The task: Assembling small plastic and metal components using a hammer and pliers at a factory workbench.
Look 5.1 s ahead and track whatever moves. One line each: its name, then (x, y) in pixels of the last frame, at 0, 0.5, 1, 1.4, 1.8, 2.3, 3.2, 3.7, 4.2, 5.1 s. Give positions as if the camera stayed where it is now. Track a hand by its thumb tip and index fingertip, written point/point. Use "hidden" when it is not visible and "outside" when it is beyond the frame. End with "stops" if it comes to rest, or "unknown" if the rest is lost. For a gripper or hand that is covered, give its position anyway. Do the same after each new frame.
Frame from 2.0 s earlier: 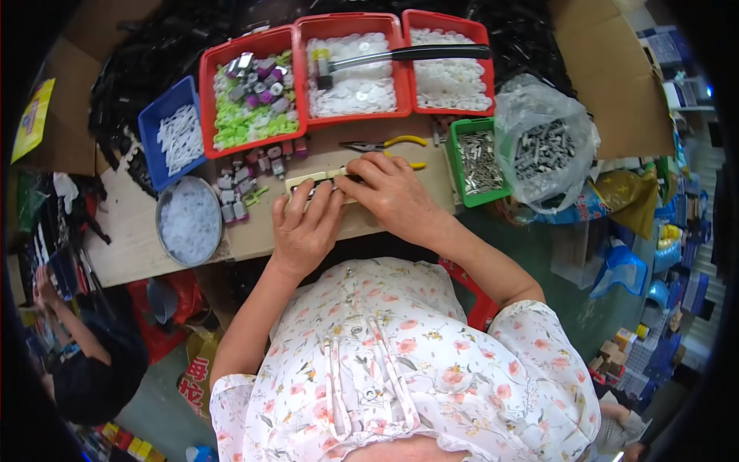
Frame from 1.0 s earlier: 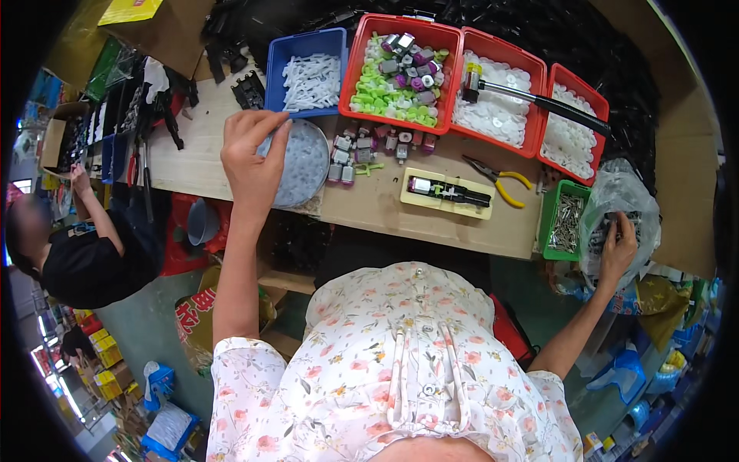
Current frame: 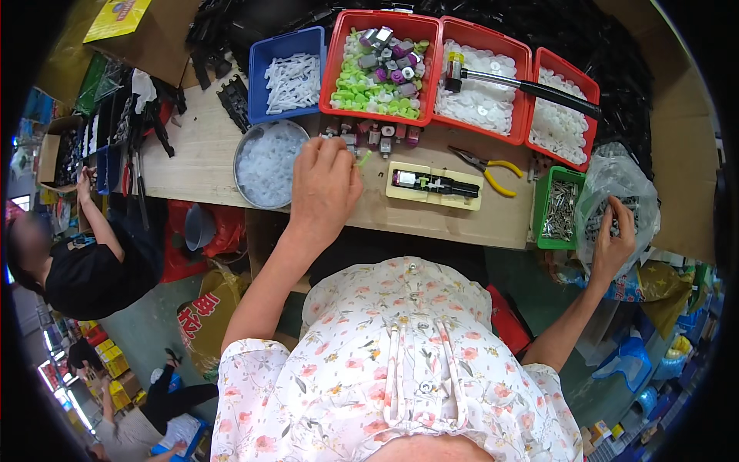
small green plastic lever: (363, 159) (271, 158) (272, 160) (272, 161) (349, 174) (405, 177) (424, 179) (431, 180) stops
small grey metal piece: hidden (633, 206) (630, 207) (556, 192) (419, 177) (440, 181) (449, 183) (460, 184) stops
left hand: (349, 169)/(351, 162) (255, 170)/(256, 161) (264, 172)/(271, 168) (247, 169)/(252, 167) (322, 176)/(326, 168) (381, 176)/(385, 167) (404, 183)/(411, 163) (417, 190)/(422, 174) (412, 192)/(442, 175) (427, 186)/(428, 170)
right hand: (611, 209)/(613, 198) (633, 219)/(635, 207) (630, 222)/(632, 209) (591, 201)/(592, 186) (435, 185)/(429, 167) (458, 190)/(453, 176) (466, 186)/(459, 175) (478, 193)/(476, 178) (482, 188)/(476, 175) (473, 205)/(481, 182)

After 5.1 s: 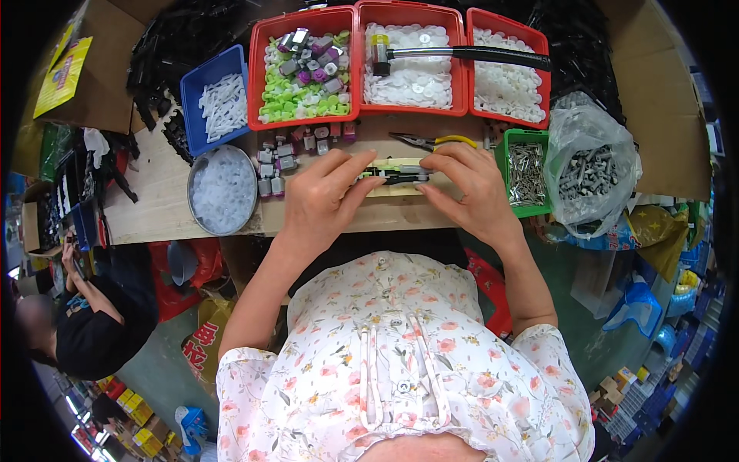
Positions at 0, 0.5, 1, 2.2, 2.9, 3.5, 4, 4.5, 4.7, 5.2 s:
black plastic housing with motor and gears: (395, 177) (392, 177) (396, 178) (393, 175) (396, 177) (384, 177) (375, 177) (370, 178) (376, 177) (390, 174)
black plastic cover: hidden hidden hidden hidden (576, 64) (406, 168) (376, 175) (369, 176) (376, 175) (391, 173)
left hand: (370, 180)/(367, 164) (371, 195)/(371, 176) (382, 192)/(385, 175) (379, 186)/(384, 170) (383, 187)/(388, 167) (396, 186)/(403, 151) (318, 178)/(313, 148) (331, 181)/(328, 161) (359, 189)/(362, 170) (378, 194)/(386, 177)
right hand: (426, 189)/(429, 164) (433, 191)/(434, 169) (427, 192)/(423, 168) (574, 88)/(566, 74) (587, 64)/(587, 55) (433, 169)/(428, 141) (405, 186)/(402, 161) (391, 187)/(388, 166) (393, 188)/(388, 164) (452, 59)/(442, 42)

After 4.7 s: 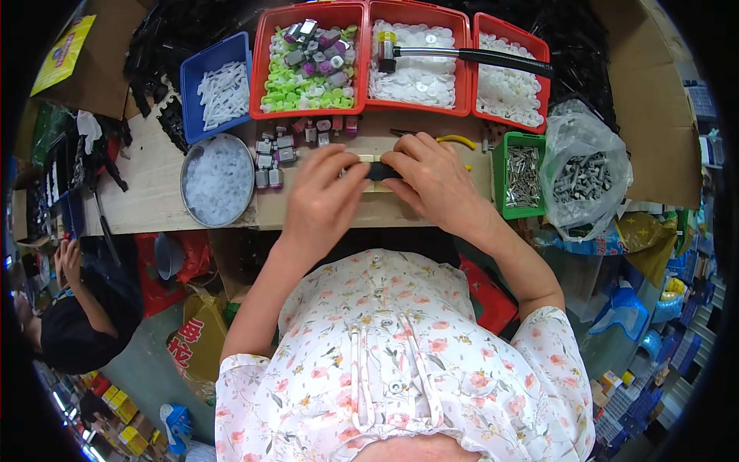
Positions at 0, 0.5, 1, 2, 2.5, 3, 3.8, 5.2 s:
hammer with black grip: (464, 54) (463, 54) (491, 162) (466, 199) (461, 188) (416, 177) (448, 200) (454, 91)
black plastic housing with motor and gears: (375, 173) (388, 171) (390, 171) (388, 170) (380, 170) (377, 169) (378, 170) (392, 156)
black plastic cover: (376, 171) (391, 170) (393, 170) (389, 169) (380, 169) (377, 168) (378, 169) (393, 155)
left hand: (358, 183)/(363, 164) (376, 190)/(385, 173) (378, 185)/(386, 172) (375, 185)/(385, 173) (385, 208)/(393, 181) (389, 206)/(394, 183) (364, 197)/(368, 181) (388, 166)/(389, 142)
right hand: (392, 184)/(388, 160) (455, 61)/(446, 43) (488, 168)/(481, 140) (463, 204)/(456, 174) (461, 197)/(454, 162) (427, 189)/(414, 154) (451, 205)/(440, 175) (460, 128)/(461, 113)

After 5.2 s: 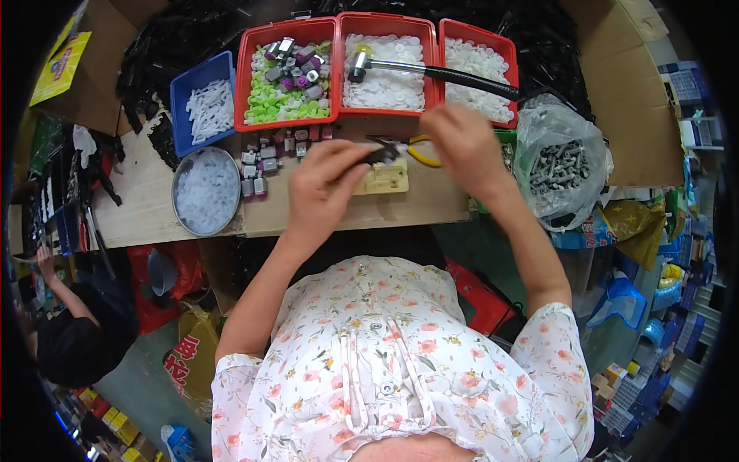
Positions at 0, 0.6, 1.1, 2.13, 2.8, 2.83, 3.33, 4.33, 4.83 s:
yellow-handled pliers: (410, 146) (422, 155) (411, 183) (424, 150) (418, 144) (418, 144) (415, 146) stops
black plastic housing with motor and gears: (367, 159) (322, 171) (343, 186) hidden hidden hidden hidden hidden hidden
black plastic cover: (368, 158) (322, 169) (343, 185) hidden hidden hidden hidden hidden hidden
bunch of black plastic housings: (163, 140) (163, 140) (163, 140) (163, 140) (166, 132) (164, 129) (215, 63) (303, 80) (303, 80)
black plastic housing shell: hidden hidden hidden hidden hidden hidden hidden (360, 123) (351, 175)
left hand: (364, 169)/(363, 146) (327, 158)/(331, 136) (365, 190)/(360, 163) (208, 234)/(210, 239) (177, 123)/(150, 110) (174, 124)/(148, 112) (226, 45)/(209, 27) (349, 132)/(356, 109) (336, 193)/(335, 178)
right hand: (432, 129)/(431, 115) (437, 168)/(433, 159) (428, 196)/(421, 187) (443, 168)/(435, 152) (437, 168)/(429, 144) (437, 168)/(428, 144) (425, 169)/(424, 145) (382, 150)/(375, 134) (383, 187)/(368, 166)

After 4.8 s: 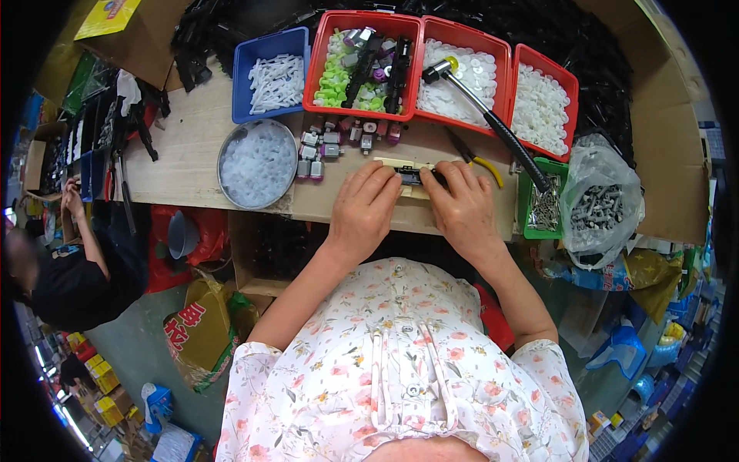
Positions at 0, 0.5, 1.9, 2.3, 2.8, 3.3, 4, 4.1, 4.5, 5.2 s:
small silver motor with purple cap: (316, 170) (316, 170) hidden (332, 178) (341, 187) (389, 175) stops
open cardboard box of black parts: (270, 252) (270, 252) (270, 252) (270, 252) (270, 252) (270, 252) (270, 252) (270, 252) (258, 250) (295, 236)
left hand: (392, 192)/(394, 176) (393, 200)/(396, 178) (329, 208)/(309, 174) (333, 208)/(306, 173) (337, 209)/(314, 168) (357, 208)/(352, 173) (385, 200)/(387, 174) (391, 202)/(392, 174) (283, 241)/(273, 230) (319, 217)/(310, 198)
right hand: (438, 195)/(428, 171) (438, 205)/(427, 173) (331, 180)/(330, 169) (342, 188)/(341, 177) (358, 193)/(349, 180) (404, 182)/(403, 168) (405, 183)/(400, 166) (410, 181)/(403, 162) (442, 186)/(427, 163) (447, 200)/(427, 185)

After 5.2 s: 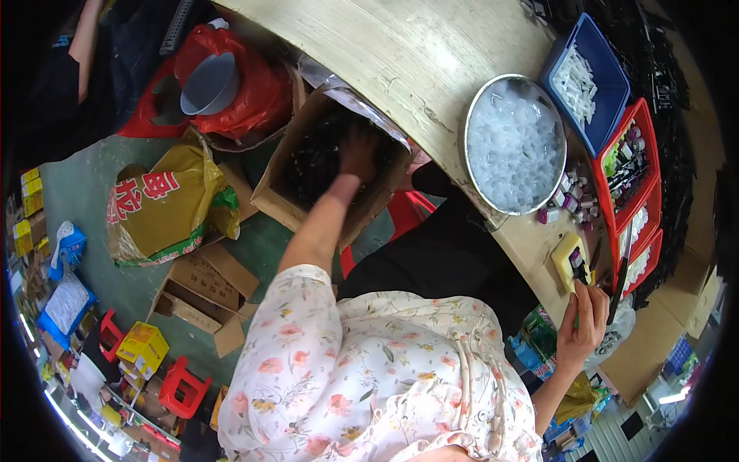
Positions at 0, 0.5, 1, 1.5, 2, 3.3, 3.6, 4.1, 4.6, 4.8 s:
open cardboard box of black parts: (330, 165) (330, 165) (330, 167) (299, 153) (323, 178) (342, 190) (335, 190) (322, 188) (358, 201) (358, 201)
left hand: (367, 163)/(370, 138) (325, 181)/(321, 145) (370, 201)/(362, 191) (297, 211)/(292, 211) (345, 226)/(339, 226) (331, 123)/(332, 149) (329, 90)/(337, 100) (294, 77)/(304, 80) (326, 124)/(324, 134) (415, 229)/(405, 230)
right hand: (577, 294)/(580, 280) (571, 292)/(575, 279) (577, 297)/(580, 285) (579, 292)/(582, 285) (582, 295)/(588, 287) (585, 316)/(592, 307) (583, 312)/(589, 302) (587, 299)/(592, 287) (574, 297)/(586, 287) (570, 285)/(582, 279)

